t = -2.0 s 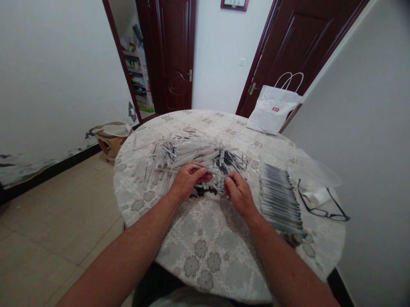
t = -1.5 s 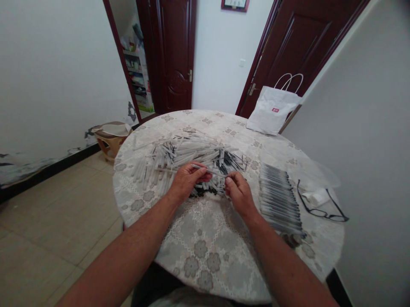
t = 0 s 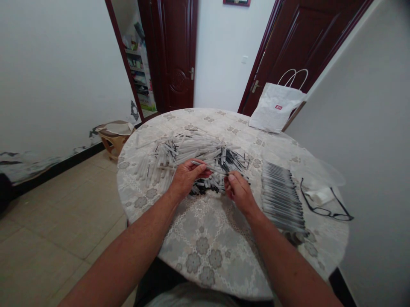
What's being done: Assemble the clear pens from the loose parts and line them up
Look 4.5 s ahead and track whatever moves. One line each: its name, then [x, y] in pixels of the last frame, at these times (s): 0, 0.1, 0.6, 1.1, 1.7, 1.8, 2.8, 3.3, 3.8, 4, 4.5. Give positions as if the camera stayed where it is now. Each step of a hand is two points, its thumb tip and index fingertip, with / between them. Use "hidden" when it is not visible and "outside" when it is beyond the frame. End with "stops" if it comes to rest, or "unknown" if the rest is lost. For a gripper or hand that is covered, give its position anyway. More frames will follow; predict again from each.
clear pen: [209, 168] [209, 169] [210, 168] [210, 170] [231, 161] [231, 162] [224, 164] [225, 165] [225, 164] [227, 162] [214, 168]
left hand: [207, 166]/[205, 166] [207, 166]/[205, 166] [209, 168]/[207, 167] [210, 170]/[207, 170] [217, 194]/[216, 195] [218, 193]/[217, 194] [204, 171]/[206, 169] [211, 186]/[212, 179] [215, 188]/[216, 186] [213, 181]/[214, 177] [191, 158]/[191, 155]
right hand: [229, 175]/[226, 183] [228, 177]/[228, 184] [228, 178]/[229, 188] [224, 183]/[221, 181] [238, 173]/[236, 170] [237, 174]/[235, 171] [234, 176]/[232, 173] [234, 176]/[232, 173] [235, 175]/[232, 173] [237, 175]/[234, 172] [230, 180]/[226, 176]

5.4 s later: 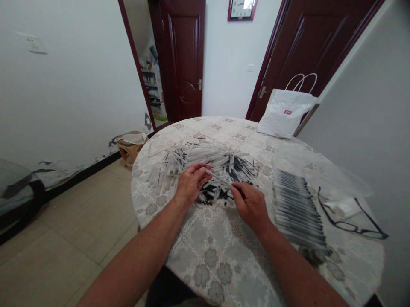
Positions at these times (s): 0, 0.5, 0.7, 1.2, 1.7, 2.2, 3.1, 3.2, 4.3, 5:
clear pen: [220, 178] [227, 184] [257, 200] [301, 238] [306, 245] stops
left hand: [207, 168]/[206, 167] [216, 175]/[215, 172] [213, 173]/[213, 172] [213, 174]/[212, 173] [207, 170]/[206, 169] [206, 169]/[205, 170] [209, 181]/[211, 180] [210, 180]/[211, 179] [198, 163]/[200, 163] [198, 163]/[200, 165]
right hand: [233, 190]/[230, 188] [229, 193]/[226, 193] [259, 203]/[255, 203] [312, 235]/[307, 235] [306, 214]/[297, 212] [231, 195]/[233, 191] [240, 186]/[239, 187] stops

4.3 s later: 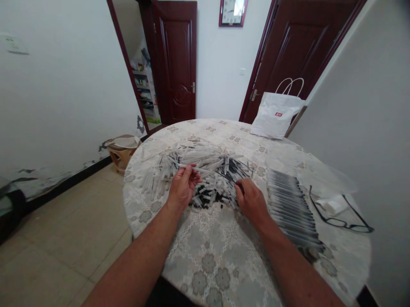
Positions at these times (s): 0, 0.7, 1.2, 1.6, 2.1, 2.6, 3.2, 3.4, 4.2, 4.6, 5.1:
clear pen barrel: [188, 167] [191, 168] [210, 179] [209, 184] [202, 174] [212, 176] [212, 179] stops
black ink refill: [224, 177] [221, 179] [225, 188] hidden hidden hidden hidden hidden hidden hidden hidden
left hand: [192, 166]/[195, 166] [192, 166]/[195, 168] [207, 173]/[209, 176] [208, 177]/[210, 179] [201, 171]/[202, 173] [208, 175]/[208, 175] [211, 178]/[212, 177] stops
right hand: [237, 186]/[235, 187] [237, 187]/[236, 187] [230, 192]/[227, 191] [222, 201]/[223, 198] [221, 202]/[221, 202] [232, 187]/[231, 183] [230, 188]/[231, 185] [231, 188]/[232, 185] stops

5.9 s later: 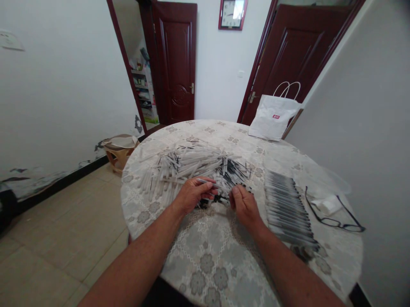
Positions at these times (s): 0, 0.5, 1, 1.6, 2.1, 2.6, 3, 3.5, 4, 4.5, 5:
clear pen barrel: [215, 183] [215, 182] [215, 182] [217, 182] [230, 181] [231, 181] [220, 183] [237, 174] [240, 178] [232, 177] [223, 181]
left hand: [214, 184]/[215, 182] [212, 182]/[213, 181] [214, 183]/[215, 182] [214, 184]/[214, 182] [211, 178]/[210, 176] [210, 177]/[210, 175] [207, 176]/[208, 175] [221, 200]/[223, 198] [222, 201]/[221, 202] [201, 174]/[203, 172] [204, 175]/[205, 171]

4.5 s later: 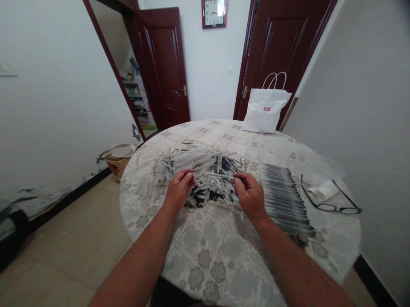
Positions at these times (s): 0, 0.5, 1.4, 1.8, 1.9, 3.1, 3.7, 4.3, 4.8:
clear pen barrel: [218, 175] [208, 180] [199, 185] [207, 187] [212, 189] [285, 233] stops
left hand: [192, 174]/[195, 172] [194, 175]/[196, 171] [193, 174]/[195, 173] [201, 177]/[202, 174] [203, 178]/[204, 176] [191, 173]/[192, 174] [192, 181]/[194, 175] [196, 184]/[195, 181] [194, 184]/[195, 182]
right hand: [236, 180]/[234, 176] [226, 186]/[224, 182] [216, 194]/[211, 190] [214, 196]/[210, 195] [215, 197]/[214, 197] [274, 209]/[270, 209] [227, 184]/[232, 184] [233, 185]/[234, 190] [234, 184]/[235, 188]

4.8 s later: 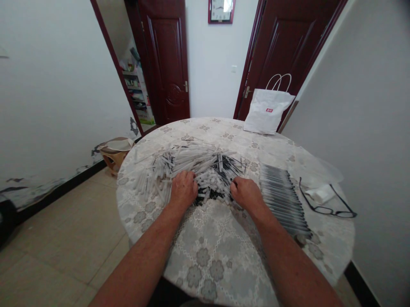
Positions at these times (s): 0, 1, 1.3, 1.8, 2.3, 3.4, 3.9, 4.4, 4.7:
clear pen barrel: hidden [179, 168] [176, 165] [178, 166] [180, 166] [208, 180] [199, 174] [191, 173] [194, 173]
black ink refill: hidden hidden [222, 177] [212, 176] [209, 177] hidden hidden hidden hidden
left hand: [194, 182]/[196, 179] [184, 171]/[185, 164] [180, 165]/[183, 163] [174, 164]/[177, 164] [180, 165]/[181, 165] [207, 177]/[206, 177] [195, 169]/[195, 173] [188, 168]/[188, 173] [191, 168]/[190, 172]
right hand: [234, 184]/[235, 188] [233, 182]/[234, 188] [229, 180]/[227, 183] [226, 184]/[224, 185] [224, 186]/[222, 186] [221, 186]/[217, 183] [227, 188]/[224, 185] [216, 197]/[216, 195] [212, 196]/[213, 195]

